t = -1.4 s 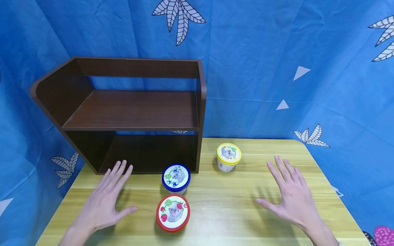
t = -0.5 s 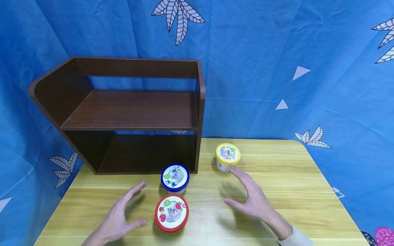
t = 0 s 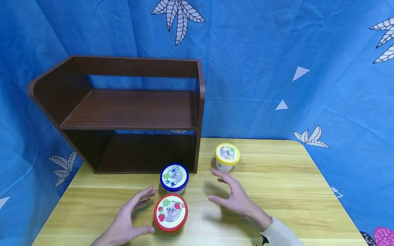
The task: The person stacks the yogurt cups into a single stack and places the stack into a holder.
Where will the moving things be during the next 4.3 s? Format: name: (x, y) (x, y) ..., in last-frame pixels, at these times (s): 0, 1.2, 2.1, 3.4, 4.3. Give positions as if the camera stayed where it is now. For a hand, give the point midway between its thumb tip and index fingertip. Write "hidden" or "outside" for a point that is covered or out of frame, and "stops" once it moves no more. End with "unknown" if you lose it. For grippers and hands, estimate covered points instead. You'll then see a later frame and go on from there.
yogurt cup with blue lid: (174, 179) (174, 179) (173, 179) (183, 177) (195, 175)
left hand: (156, 206) (166, 211) stops
right hand: (211, 182) (187, 179) (181, 176) (189, 175) (202, 173)

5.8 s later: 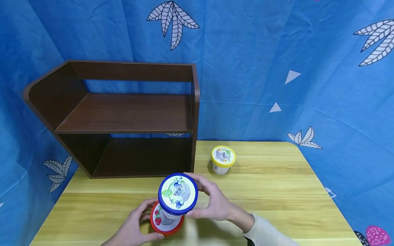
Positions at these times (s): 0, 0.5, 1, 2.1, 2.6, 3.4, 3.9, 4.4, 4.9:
yogurt cup with red lid: (167, 220) (166, 227) stops
yogurt cup with blue lid: (177, 195) (171, 203) (168, 207) stops
right hand: (187, 190) (180, 197) (178, 202) (176, 201) (189, 192) (227, 164) (238, 156) (238, 153) (232, 157)

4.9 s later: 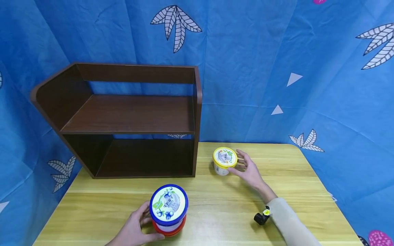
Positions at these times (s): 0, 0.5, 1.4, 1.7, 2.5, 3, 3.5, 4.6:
yogurt cup with yellow lid: (225, 161) (224, 161) (223, 162) (226, 164) (227, 165) (226, 165) (221, 165) (199, 174)
right hand: (234, 159) (230, 160) (229, 160) (231, 162) (233, 164) (233, 165) (229, 165) (207, 172)

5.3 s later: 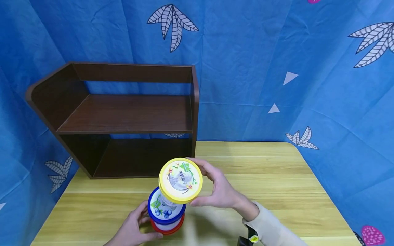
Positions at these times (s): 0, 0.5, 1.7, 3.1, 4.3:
yogurt cup with yellow lid: (180, 182) (173, 189) (166, 193) stops
right hand: (190, 177) (183, 183) (176, 184) (205, 125) (198, 98)

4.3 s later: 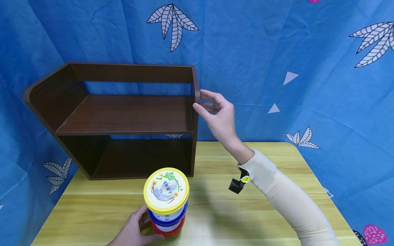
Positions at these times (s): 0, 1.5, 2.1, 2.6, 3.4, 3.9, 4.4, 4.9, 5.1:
yogurt cup with red lid: (167, 231) (166, 227) (156, 211) (148, 195) (137, 164) (134, 146) (134, 136) (132, 123) (132, 118)
yogurt cup with blue lid: (167, 221) (165, 216) (154, 199) (143, 181) (128, 148) (125, 125) (124, 107) (124, 93) (124, 90)
yogurt cup with yellow lid: (166, 193) (163, 190) (150, 172) (132, 152) (110, 113) (108, 84) (107, 62) (109, 49) (110, 47)
left hand: (165, 214) (162, 212) (152, 199) (141, 185) (128, 158) (125, 138) (125, 123) (124, 109) (125, 106)

